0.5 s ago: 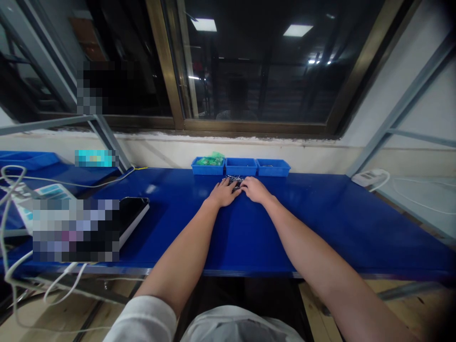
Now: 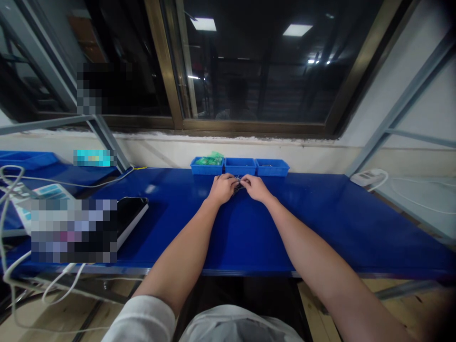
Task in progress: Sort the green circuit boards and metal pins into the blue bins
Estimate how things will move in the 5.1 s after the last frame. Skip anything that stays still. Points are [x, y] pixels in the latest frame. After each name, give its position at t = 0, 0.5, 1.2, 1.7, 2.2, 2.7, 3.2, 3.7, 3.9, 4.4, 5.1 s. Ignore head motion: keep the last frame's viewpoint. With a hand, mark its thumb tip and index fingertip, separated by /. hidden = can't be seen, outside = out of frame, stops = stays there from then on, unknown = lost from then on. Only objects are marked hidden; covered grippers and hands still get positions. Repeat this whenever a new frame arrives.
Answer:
left hand: [237, 183]/[240, 182] [240, 183]/[239, 178] [229, 181]/[229, 177] [243, 192]/[230, 179] [241, 188]/[232, 177] [236, 180]/[237, 184] [236, 182]/[238, 184] [233, 180]/[234, 177] [233, 181]/[233, 178] [238, 188]/[234, 179] [238, 186]/[234, 179]
right hand: [242, 182]/[240, 182] [249, 176]/[250, 182] [262, 172]/[264, 161] [242, 187]/[240, 185] [242, 182]/[239, 183] [242, 178]/[243, 177] [246, 180]/[245, 181] [253, 174]/[253, 178] [259, 171]/[261, 163] [244, 186]/[244, 180] [258, 187]/[262, 185]

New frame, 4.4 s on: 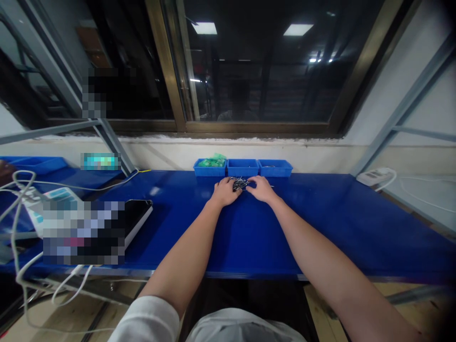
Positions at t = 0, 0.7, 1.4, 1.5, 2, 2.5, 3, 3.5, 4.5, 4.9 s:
left hand: [241, 190]/[237, 181] [241, 187]/[237, 181] [244, 186]/[245, 189] [244, 186]/[245, 189] [238, 183]/[236, 175] [247, 194]/[236, 181] [244, 192]/[239, 182] [242, 188]/[243, 185] [234, 181]/[236, 179] [246, 193]/[236, 180]
right hand: [247, 187]/[247, 181] [261, 188]/[266, 186] [243, 183]/[246, 184] [245, 182]/[248, 183] [264, 170]/[269, 160] [244, 189]/[241, 186] [245, 189]/[243, 190] [245, 185]/[243, 185] [252, 179]/[250, 165] [248, 187]/[245, 184]

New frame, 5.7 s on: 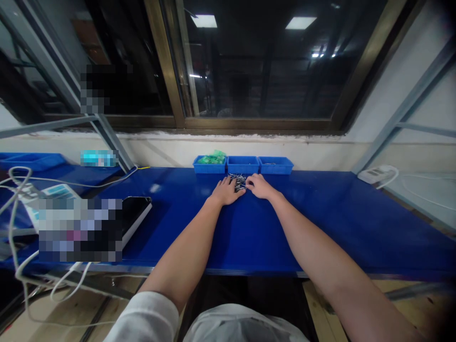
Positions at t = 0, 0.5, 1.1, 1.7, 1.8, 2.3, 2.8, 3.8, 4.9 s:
left hand: [246, 190]/[237, 179] [245, 183]/[245, 185] [236, 178]/[238, 175] [244, 187]/[236, 174] [247, 191]/[237, 176] [246, 189]/[238, 179] [244, 184]/[244, 180] [232, 175]/[234, 175] [244, 185]/[244, 181]
right hand: [247, 185]/[247, 187] [247, 184]/[246, 183] [251, 181]/[251, 184] [252, 183]/[249, 176] [248, 186]/[246, 181] [247, 187]/[246, 188] [247, 182]/[245, 183] [247, 179]/[245, 162] [247, 179]/[246, 180]

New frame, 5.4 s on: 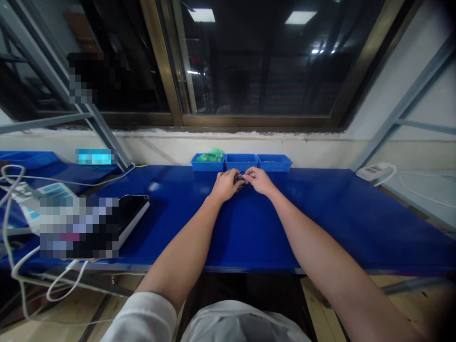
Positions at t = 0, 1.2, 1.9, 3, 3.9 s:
left hand: [243, 182]/[241, 176] [241, 184]/[234, 172] [244, 188]/[237, 178] [241, 179]/[241, 180] [230, 175]/[231, 171]
right hand: [243, 177]/[245, 177] [257, 173]/[260, 163] [246, 183]/[244, 185] [242, 177]/[243, 178] [262, 170]/[260, 169]

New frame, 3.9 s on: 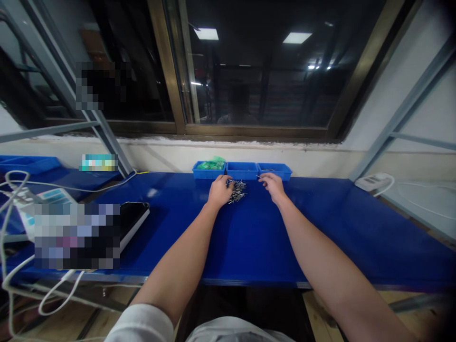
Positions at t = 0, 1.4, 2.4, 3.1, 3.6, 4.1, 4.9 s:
left hand: [231, 183]/[232, 179] [245, 195]/[236, 182] [243, 194]/[240, 187] [242, 190]/[242, 191] [241, 187]/[241, 189] [240, 185]/[241, 182] [239, 186]/[239, 188]
right hand: [262, 178]/[260, 177] [245, 189]/[245, 185] [246, 194]/[243, 193] [246, 189]/[247, 195] [245, 184]/[245, 187] [256, 173]/[250, 184] [256, 173]/[252, 186]

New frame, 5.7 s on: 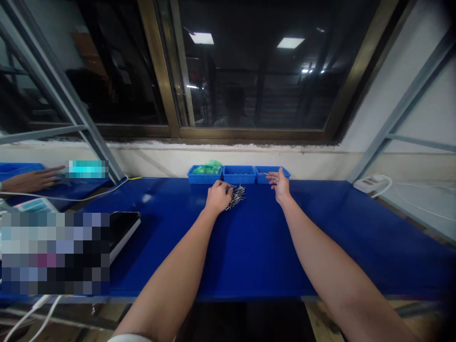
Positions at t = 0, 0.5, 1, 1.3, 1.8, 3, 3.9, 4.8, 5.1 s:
left hand: [230, 189]/[230, 189] [230, 190]/[230, 188] [231, 189]/[228, 183] [244, 205]/[229, 186] [243, 197]/[235, 190] [238, 189]/[239, 192] [238, 191]/[240, 193] [222, 186]/[219, 188] [223, 184]/[222, 190]
right hand: [283, 167]/[267, 175] [279, 167]/[267, 168] [276, 171]/[270, 169] [249, 191]/[243, 184] [243, 195]/[240, 195] [246, 185]/[246, 192] [249, 186]/[246, 190] [276, 169]/[266, 174] [275, 169]/[267, 169]

